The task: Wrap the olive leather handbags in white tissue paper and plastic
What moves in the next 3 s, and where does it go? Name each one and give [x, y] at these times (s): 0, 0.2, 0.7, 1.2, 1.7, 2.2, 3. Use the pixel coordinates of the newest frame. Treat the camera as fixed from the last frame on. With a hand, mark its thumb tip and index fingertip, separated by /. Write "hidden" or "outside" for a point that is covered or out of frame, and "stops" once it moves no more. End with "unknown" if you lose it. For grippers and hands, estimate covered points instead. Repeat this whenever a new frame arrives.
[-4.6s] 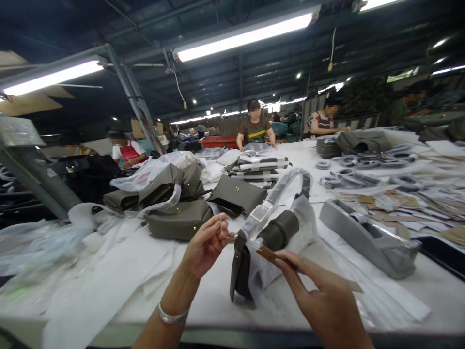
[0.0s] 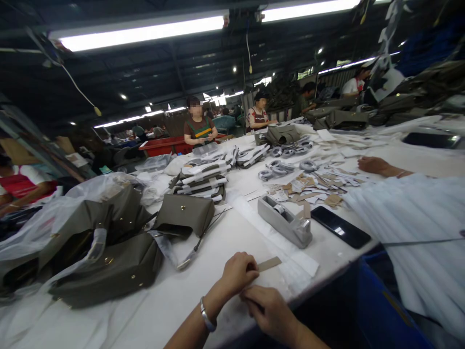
olive leather handbag with gold clasp: [185, 215] [185, 215] [185, 215] [187, 212] [200, 217] [222, 270] [216, 266]
brown cardboard strip: [264, 266] [263, 267] [259, 270] [252, 274] [254, 271] [286, 235] [282, 247]
left hand: [256, 274]/[256, 270] [256, 275]/[257, 266] [190, 224]/[190, 223] [182, 209]/[184, 210] [185, 195]/[191, 198] [209, 253]/[213, 239] [208, 324]/[213, 272]

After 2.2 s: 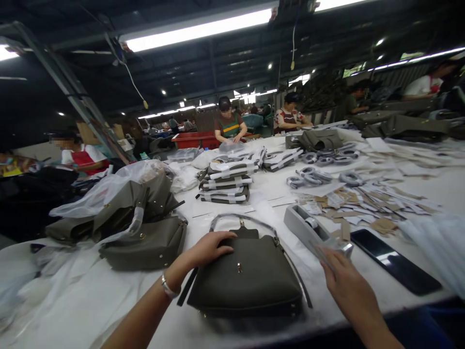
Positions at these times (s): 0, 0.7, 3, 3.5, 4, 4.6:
olive leather handbag with gold clasp: [246, 274] [239, 268] hidden hidden [244, 258] [245, 276]
brown cardboard strip: [320, 254] [326, 270] stops
white tissue paper sheet: hidden hidden outside outside [163, 207] [188, 220]
left hand: [233, 253]/[237, 240] [225, 324]/[234, 273] unknown
right hand: [321, 260]/[316, 247] [269, 310]/[252, 269] outside/[78, 337] [79, 281]/[78, 278] [175, 224]/[171, 225] [219, 228]/[205, 227]

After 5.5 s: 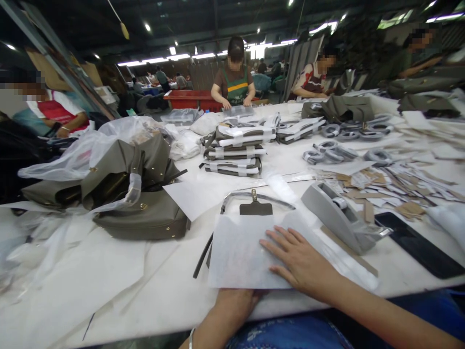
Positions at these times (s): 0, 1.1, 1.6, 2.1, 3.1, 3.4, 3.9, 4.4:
olive leather handbag with gold clasp: [256, 250] [262, 247] [262, 247] [262, 247] [262, 247] [262, 247] [262, 247] [260, 239]
white tissue paper sheet: [254, 251] [263, 247] [265, 246] [264, 247] [264, 248] [265, 249] [263, 242] [260, 236]
left hand: [262, 287]/[264, 260] [258, 300]/[261, 270] [265, 262]/[264, 237] [261, 264]/[263, 240] [260, 264]/[262, 241] [262, 265]/[263, 241] [258, 261]/[259, 240] [252, 229]/[245, 221]
right hand: [271, 264]/[261, 242] [270, 261]/[261, 240] [273, 263]/[264, 238] [275, 263]/[263, 251] [278, 264]/[263, 254] [276, 263]/[262, 251] [277, 261]/[266, 245] [273, 231]/[271, 223]

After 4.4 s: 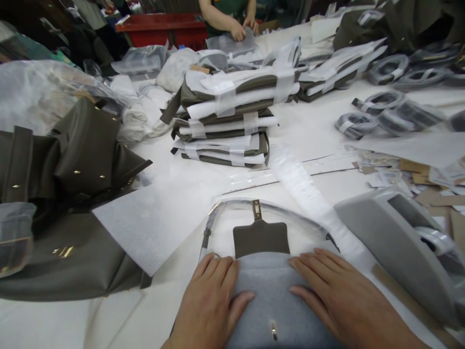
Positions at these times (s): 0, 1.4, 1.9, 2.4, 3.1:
olive leather handbag with gold clasp: [270, 308] [274, 320] [281, 330] outside [277, 344]
white tissue paper sheet: [270, 305] [279, 321] [297, 344] outside outside
left hand: [255, 292]/[243, 264] outside/[276, 303] outside/[282, 319] outside/[279, 324] outside
right hand: [292, 289]/[287, 264] [285, 267]/[292, 273] [273, 237]/[266, 214] outside outside/[266, 341]

